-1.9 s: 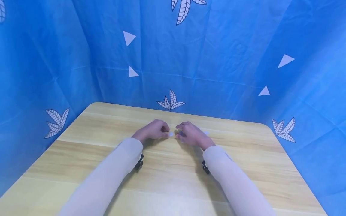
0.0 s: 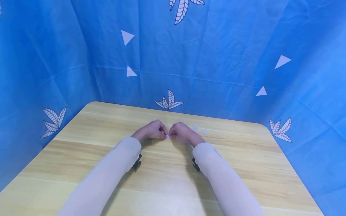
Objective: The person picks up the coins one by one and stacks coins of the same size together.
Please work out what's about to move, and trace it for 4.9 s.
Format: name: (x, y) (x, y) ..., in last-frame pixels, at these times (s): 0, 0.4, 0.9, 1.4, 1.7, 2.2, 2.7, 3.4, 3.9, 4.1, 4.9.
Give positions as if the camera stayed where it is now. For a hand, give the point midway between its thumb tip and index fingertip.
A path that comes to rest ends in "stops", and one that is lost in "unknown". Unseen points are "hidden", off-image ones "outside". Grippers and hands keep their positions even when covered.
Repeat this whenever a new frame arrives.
large silver coin: (167, 136) (167, 139) (167, 144) (168, 148) (170, 151) (175, 154) (182, 156) (195, 157) (203, 158) (207, 158) (207, 158)
left hand: (164, 137) (164, 140) (163, 145) (164, 149) (166, 151) (171, 154) (177, 156) (190, 158) (198, 159) (201, 159) (195, 152)
right hand: (168, 137) (167, 140) (167, 144) (168, 149) (169, 151) (175, 154) (181, 156) (195, 158) (203, 159) (206, 159) (207, 160)

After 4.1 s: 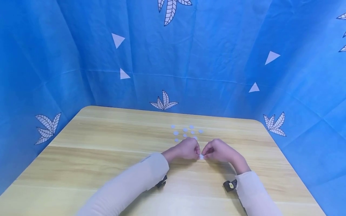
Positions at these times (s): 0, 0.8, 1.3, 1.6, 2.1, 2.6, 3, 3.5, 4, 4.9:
large silver coin: hidden hidden (184, 141) (185, 142) (185, 141) (186, 141) (187, 141) (188, 143) (193, 148) (201, 156)
left hand: (197, 158) (190, 151) (179, 142) (183, 143) (183, 142) (184, 142) (184, 142) (187, 143) (191, 146) (198, 156)

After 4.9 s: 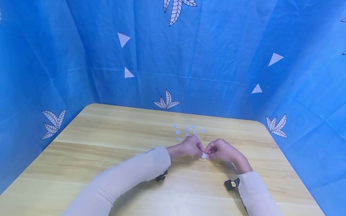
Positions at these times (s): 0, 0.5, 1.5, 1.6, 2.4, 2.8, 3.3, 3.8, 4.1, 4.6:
left hand: (200, 155) (200, 153) (199, 157) (199, 157) (189, 145) (175, 132) stops

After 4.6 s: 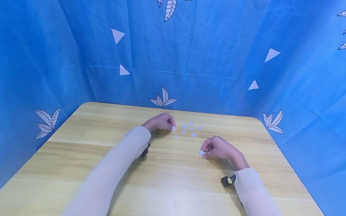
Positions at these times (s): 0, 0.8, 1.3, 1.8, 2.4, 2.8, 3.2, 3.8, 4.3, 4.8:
large silver coin: (174, 129) (173, 132) (177, 143) (185, 148) (194, 151) (200, 151) stops
left hand: (171, 128) (169, 131) (174, 142) (183, 147) (192, 150) (197, 151) (197, 151) (195, 151) (196, 155) (196, 155)

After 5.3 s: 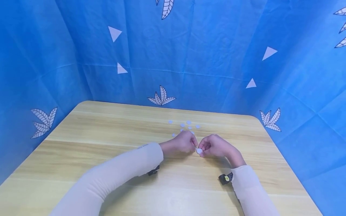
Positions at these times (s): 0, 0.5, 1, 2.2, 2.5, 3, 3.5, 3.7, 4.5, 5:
large silver coin: (189, 122) (189, 122) (189, 122) (189, 122) (189, 122) (190, 121) (189, 119) (189, 120) (187, 130) (188, 138)
left hand: (193, 149) (189, 131) (185, 119) (187, 122) (187, 123) (186, 122) (186, 118) (186, 119) (184, 128) (185, 137)

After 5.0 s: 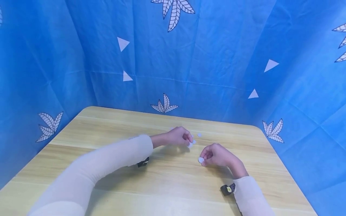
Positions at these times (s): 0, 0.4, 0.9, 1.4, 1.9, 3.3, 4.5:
large silver coin: (190, 145) (193, 153) (199, 158) stops
left hand: (188, 144) (191, 152) (197, 157) (197, 158) (195, 158) (196, 162) (180, 132)

